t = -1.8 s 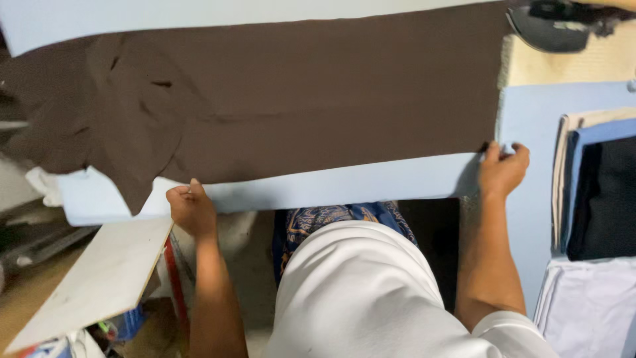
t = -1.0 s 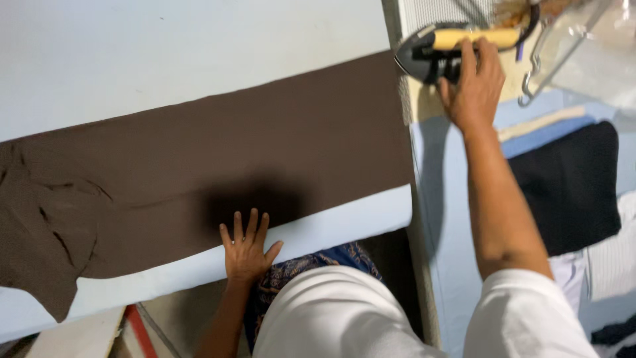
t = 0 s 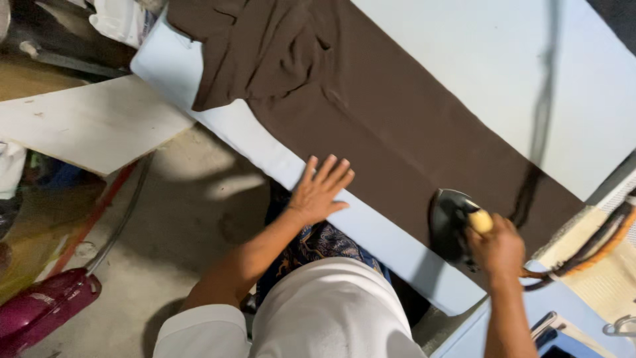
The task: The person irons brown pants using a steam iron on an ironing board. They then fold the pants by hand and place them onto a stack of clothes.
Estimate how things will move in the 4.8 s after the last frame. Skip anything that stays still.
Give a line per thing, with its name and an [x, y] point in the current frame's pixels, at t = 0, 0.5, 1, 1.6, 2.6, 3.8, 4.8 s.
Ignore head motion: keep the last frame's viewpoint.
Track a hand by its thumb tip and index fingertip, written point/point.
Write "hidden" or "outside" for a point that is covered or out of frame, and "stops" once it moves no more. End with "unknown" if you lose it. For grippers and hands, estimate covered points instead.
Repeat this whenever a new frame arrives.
brown pants: [368, 124] [361, 110] [359, 88] [359, 88] [359, 88] [359, 88] [387, 133]
steam iron with yellow handle: [460, 227] [370, 162] [367, 153] [546, 238] [490, 206] hidden [520, 216]
left hand: [348, 205]/[350, 170] [272, 119]/[263, 125] [276, 110]/[277, 116] [272, 110]/[271, 115] [276, 96]/[285, 108] [265, 144]/[270, 151] [225, 94]/[193, 57]
right hand: [469, 226]/[486, 222] [375, 151]/[393, 151] [365, 158]/[379, 147] [552, 233]/[569, 241] [464, 198]/[474, 188] unknown

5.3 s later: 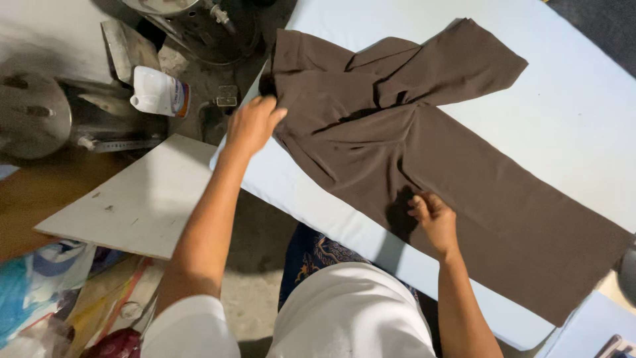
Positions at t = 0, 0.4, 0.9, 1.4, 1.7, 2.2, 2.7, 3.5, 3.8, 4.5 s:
brown pants: [437, 164] [436, 170] [422, 170] [418, 165] [415, 164] [412, 166] [415, 166] [422, 173] [418, 173] [414, 174]
left hand: [285, 108]/[271, 105] [287, 87]/[275, 74] [282, 121]/[269, 134] [279, 122]/[271, 129] [274, 121]/[271, 125] [241, 148]/[241, 152] [242, 154]/[242, 159] [272, 147]/[268, 160] [270, 141]/[268, 147] [257, 152]/[243, 145]
right hand: [416, 197]/[415, 192] [379, 210]/[383, 200] [361, 216]/[364, 210] [357, 215]/[360, 212] [355, 216]/[358, 214] [353, 230]/[349, 220] [382, 217]/[384, 206] [365, 220]/[364, 214] [377, 220]/[376, 216] [350, 241]/[337, 216]

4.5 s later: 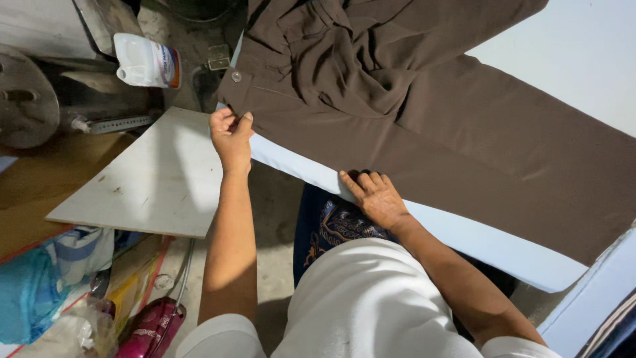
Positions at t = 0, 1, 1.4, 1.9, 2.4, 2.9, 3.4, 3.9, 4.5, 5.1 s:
brown pants: [422, 114] [436, 124] [436, 124] [436, 124] [436, 124] [393, 130] [388, 122] [386, 118] [394, 117] [420, 118]
steam iron with yellow handle: hidden outside outside outside outside [451, 190] [429, 190] [399, 183] [384, 183] [363, 180]
left hand: [248, 115]/[233, 110] [330, 178]/[332, 153] [325, 170]/[327, 145] [344, 191]/[346, 168] [327, 187]/[318, 173] [311, 174]/[307, 191] [308, 183]/[309, 189] [308, 181]/[306, 190] [235, 137]/[234, 146] [244, 131]/[242, 135]
right hand: [360, 196]/[343, 172] [443, 179]/[472, 155] [544, 226]/[584, 220] outside outside [460, 204]/[473, 192] [427, 202]/[435, 192] [397, 193]/[403, 181] [373, 193]/[382, 182] [351, 190]/[361, 178]

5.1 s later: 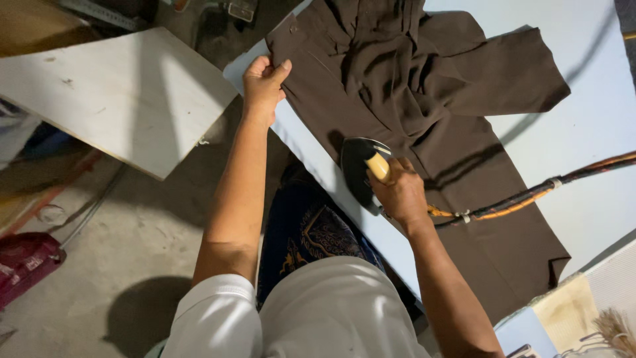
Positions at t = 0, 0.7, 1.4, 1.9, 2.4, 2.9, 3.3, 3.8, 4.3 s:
brown pants: [432, 144] [445, 157] [445, 157] [445, 157] [445, 157] [445, 157] [445, 157] [445, 187] [475, 185]
steam iron with yellow handle: [370, 173] [362, 153] [516, 308] [580, 357] [623, 357] [614, 334] stops
left hand: [288, 60]/[282, 63] [281, 85]/[277, 83] [469, 152]/[461, 147] [556, 257]/[554, 248] [517, 263]/[514, 251] [498, 265]/[499, 255] [494, 262]/[494, 251] [409, 205]/[404, 192] [384, 170]/[379, 157]
right hand: [370, 173]/[384, 166] [369, 155]/[371, 147] [541, 327]/[560, 329] outside outside [613, 311]/[617, 307] [624, 265]/outside [562, 115]/[576, 107] outside

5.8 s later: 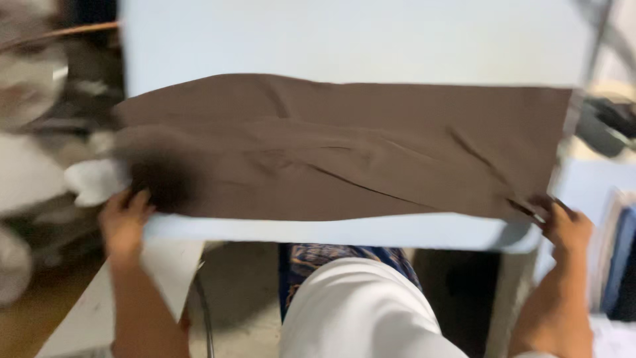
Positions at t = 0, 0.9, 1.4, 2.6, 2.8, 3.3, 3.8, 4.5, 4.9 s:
brown pants: [338, 149] [331, 156] [317, 157] [360, 142] [354, 138] [352, 141] [338, 146] [324, 157] [317, 172]
left hand: [145, 197]/[133, 191] [131, 199]/[121, 197] [148, 186]/[143, 187] [166, 197]/[172, 204] [175, 195]/[175, 203] [140, 192]/[146, 201] [143, 206]/[139, 203] [157, 216]/[164, 230] [159, 207]/[160, 219]
right hand: [554, 201]/[544, 203] [635, 117]/outside [536, 181]/[537, 191] [532, 207]/[538, 202] [518, 206]/[521, 197] [521, 210]/[531, 202] [532, 203]/[549, 197] [219, 133]/[223, 129] [204, 107]/[203, 100]

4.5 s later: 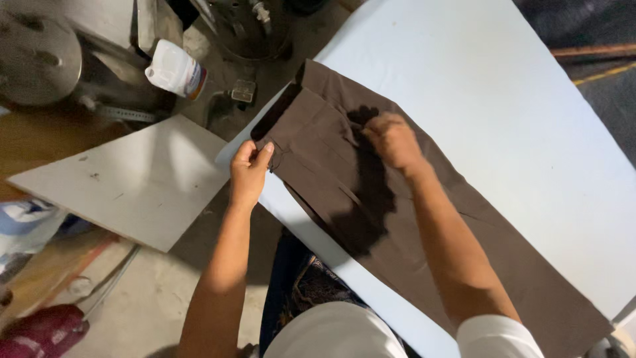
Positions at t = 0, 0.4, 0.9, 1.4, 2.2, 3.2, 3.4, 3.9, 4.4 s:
brown pants: [412, 209] [398, 216] [383, 224] [379, 227] [409, 222] [419, 232] [420, 228] [424, 226] [458, 228]
left hand: [272, 142]/[263, 157] [281, 138]/[270, 146] [276, 152]/[263, 140] [275, 150]/[259, 139] [287, 147]/[274, 141] [339, 88]/[322, 57] [338, 79]/[331, 41] [333, 137]/[330, 92] [320, 143]/[326, 106]
right hand: [370, 127]/[375, 127] [386, 103]/[390, 97] [342, 149]/[332, 131] [332, 151]/[324, 134] [386, 139]/[386, 127] [391, 144]/[391, 131] [390, 144]/[390, 130] [391, 141]/[391, 128] [380, 164]/[381, 149]

